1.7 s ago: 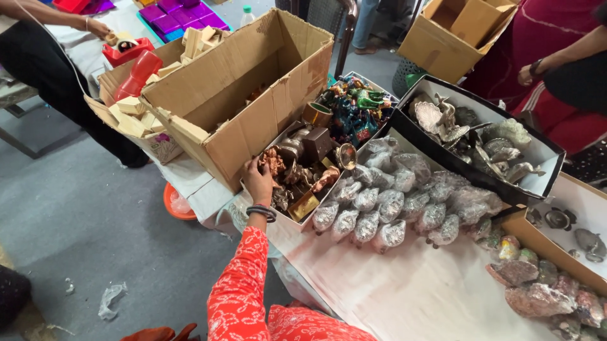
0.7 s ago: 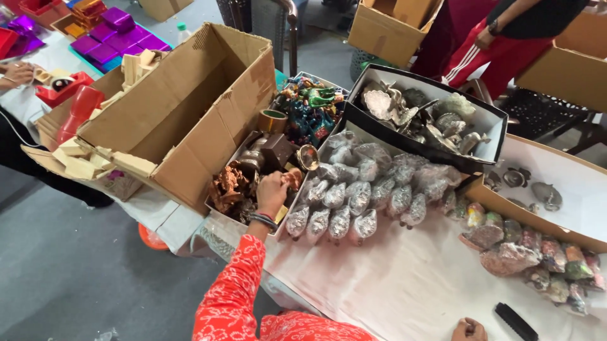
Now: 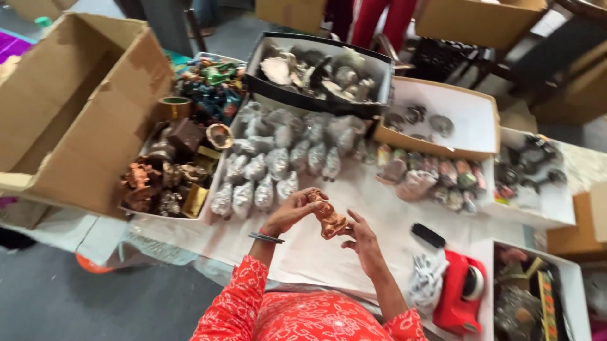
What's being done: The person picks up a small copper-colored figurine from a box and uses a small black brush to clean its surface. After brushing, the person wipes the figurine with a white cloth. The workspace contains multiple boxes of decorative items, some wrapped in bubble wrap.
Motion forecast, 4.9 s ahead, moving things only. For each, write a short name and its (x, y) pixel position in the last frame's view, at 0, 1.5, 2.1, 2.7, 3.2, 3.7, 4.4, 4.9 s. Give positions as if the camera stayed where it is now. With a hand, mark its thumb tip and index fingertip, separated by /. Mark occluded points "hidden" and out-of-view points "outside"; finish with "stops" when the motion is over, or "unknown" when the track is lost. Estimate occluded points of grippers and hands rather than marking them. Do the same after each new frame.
small copper-colored figurine: (328, 217) (370, 230) (378, 225) (384, 225) (381, 222) stops
small black brush: (429, 236) (436, 245) (420, 246) (415, 246) (391, 231) (395, 235) (405, 238) (410, 243)
left hand: (322, 204)/(328, 199) (364, 241)/(369, 230) (374, 240)/(376, 221) (379, 240)/(383, 218) (382, 238)/(377, 212) (380, 234)/(372, 208) (375, 230)/(377, 217) (384, 239)/(369, 200)
right hand: (358, 223)/(349, 211) (438, 253)/(441, 246) (415, 251)/(424, 240) (414, 255)/(423, 240) (391, 240)/(396, 223) (395, 243)/(400, 226) (406, 248)/(411, 230) (410, 254)/(416, 235)

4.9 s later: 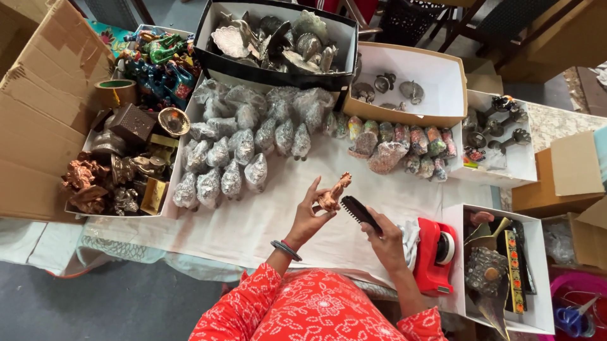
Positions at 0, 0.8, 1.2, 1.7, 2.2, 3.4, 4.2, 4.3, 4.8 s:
small copper-colored figurine: (333, 194) (336, 190) (345, 195) (348, 195) (334, 200) (333, 196) (339, 204) (338, 202) (331, 203)
small black brush: (360, 214) (356, 214) (347, 210) (346, 207) (351, 190) (348, 209) (362, 204) (362, 209) (358, 199)
left hand: (336, 213)/(319, 175) (336, 209)/(333, 185) (340, 214)/(342, 193) (343, 214)/(345, 193) (336, 215)/(329, 182) (332, 210)/(333, 191) (328, 211)/(338, 196) (331, 212)/(338, 195) (332, 212)/(328, 183)
right hand: (362, 225)/(367, 205) (359, 225)/(364, 207) (355, 221)/(357, 204) (353, 218)/(356, 200) (353, 200)/(362, 184) (352, 219)/(354, 201) (357, 214)/(369, 200) (358, 220)/(369, 204) (358, 208)/(365, 190)

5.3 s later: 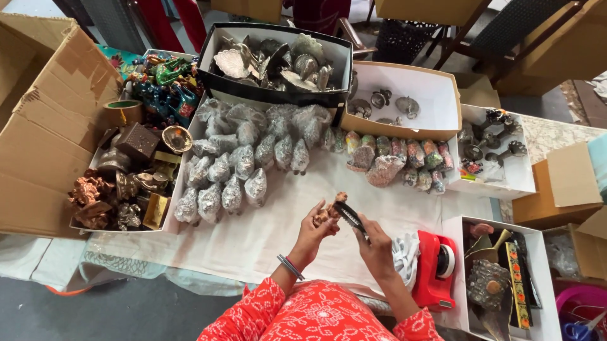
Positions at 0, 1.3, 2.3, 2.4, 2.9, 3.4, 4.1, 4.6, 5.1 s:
small copper-colored figurine: (329, 211) (339, 213) (332, 207) (334, 214) (328, 198) (327, 195) (339, 209) stops
small black brush: (351, 219) (339, 215) (344, 227) (350, 216) (355, 223) (354, 222) (350, 217) (340, 223) (349, 221)
left hand: (332, 220)/(325, 200) (342, 232)/(344, 213) (318, 207)/(330, 208) (324, 210)/(334, 216) (317, 199)/(326, 204) (314, 200)/(324, 187) (348, 228)/(326, 185) (340, 216)/(313, 180) (343, 223)/(344, 204)
right hand: (354, 230)/(359, 212) (346, 228)/(349, 208) (344, 239)/(350, 224) (350, 227)/(357, 217) (354, 236)/(361, 221) (356, 233)/(363, 216) (354, 227)/(360, 209) (340, 233)/(347, 216) (355, 231)/(362, 215)

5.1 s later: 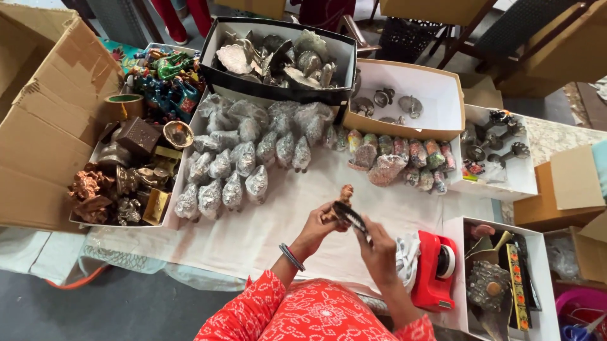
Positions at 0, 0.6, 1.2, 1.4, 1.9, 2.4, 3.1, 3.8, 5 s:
small copper-colored figurine: (339, 206) (345, 211) (339, 217) (335, 212) (334, 213) (331, 213) (342, 218) (334, 210) (326, 199)
small black brush: (351, 219) (340, 218) (361, 201) (361, 223) (351, 212) (352, 216) (348, 216) (358, 223) (355, 230)
left hand: (344, 221)/(346, 202) (343, 229)/(349, 217) (333, 214)/(344, 203) (333, 215)/(337, 199) (339, 223)/(325, 186) (338, 224)/(322, 192) (336, 218)/(346, 221) (319, 203)/(334, 193) (317, 199)/(321, 184)
right hand: (357, 230)/(364, 214) (353, 229)/(350, 212) (360, 212)/(368, 200) (359, 235)/(369, 221) (353, 224)/(359, 206) (355, 226)/(363, 211) (359, 226)/(359, 211) (359, 237)/(365, 224) (357, 242)/(364, 230)

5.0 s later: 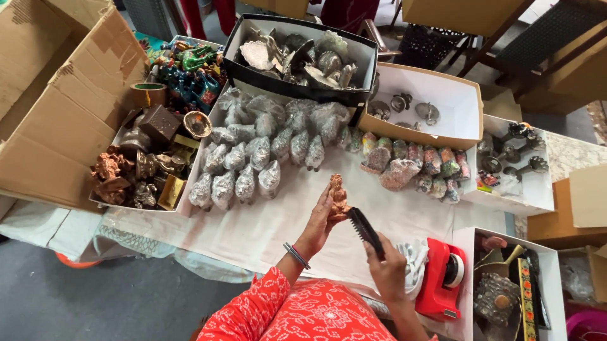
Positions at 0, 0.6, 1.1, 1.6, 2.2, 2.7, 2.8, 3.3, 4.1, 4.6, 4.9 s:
small copper-colored figurine: (338, 198) (338, 203) (329, 205) (338, 213) (337, 220) (344, 221) (343, 218) (336, 212) (331, 219) (340, 220) (343, 221)
small black brush: (365, 231) (361, 229) (357, 226) (350, 223) (360, 208) (351, 225) (345, 226) (339, 233) (347, 222) (371, 212) (361, 226)
left hand: (329, 197)/(333, 183) (332, 204)/(337, 193) (321, 200)/(332, 200) (332, 200)/(350, 206) (331, 202)/(350, 217) (338, 198)/(362, 214) (337, 195)/(360, 213) (333, 195)/(348, 205) (324, 198)/(345, 203) (339, 200)/(350, 210) (336, 203)/(353, 201)
right hand: (366, 244)/(374, 232) (360, 239)/(370, 227) (360, 235)/(363, 225) (352, 232)/(361, 219) (358, 218)/(367, 207) (356, 234)/(359, 221) (354, 234)/(354, 218) (342, 242)/(343, 224) (347, 232)/(353, 218) (368, 221)/(376, 213) (359, 234)/(364, 223)

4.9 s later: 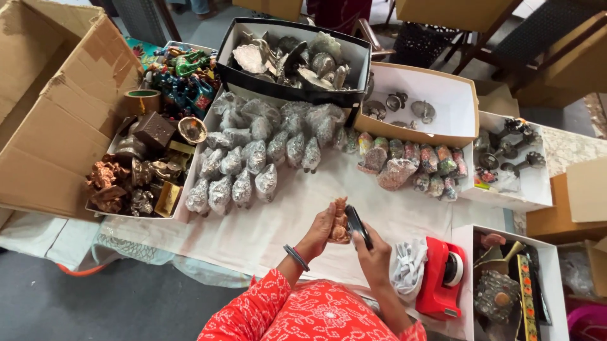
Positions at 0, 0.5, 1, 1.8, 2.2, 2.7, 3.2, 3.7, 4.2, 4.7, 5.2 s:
small copper-colored figurine: (340, 222) (338, 221) (334, 216) (336, 220) (335, 221) (347, 230) (338, 221) (341, 204) stops
small black brush: (358, 225) (355, 222) (356, 235) (356, 237) (377, 225) (368, 207) (355, 190) (370, 204) (359, 206) (361, 206) (359, 211)
left hand: (332, 203)/(349, 201) (332, 205)/(343, 196) (327, 198)/(339, 199) (322, 195)/(345, 198) (330, 200)/(341, 207) (343, 204)/(359, 206) (327, 195)/(346, 207) (341, 210)/(344, 199) (348, 220)/(344, 201) (351, 224)/(344, 198) (328, 201)/(341, 203)
right hand: (356, 233)/(361, 223) (352, 230)/(361, 219) (356, 247)/(363, 228) (370, 248)/(365, 231) (380, 236)/(385, 226) (371, 219)/(368, 212) (359, 201)/(356, 199) (370, 215)/(378, 204) (358, 218)/(369, 201) (357, 216)/(370, 201) (363, 222)/(369, 203)

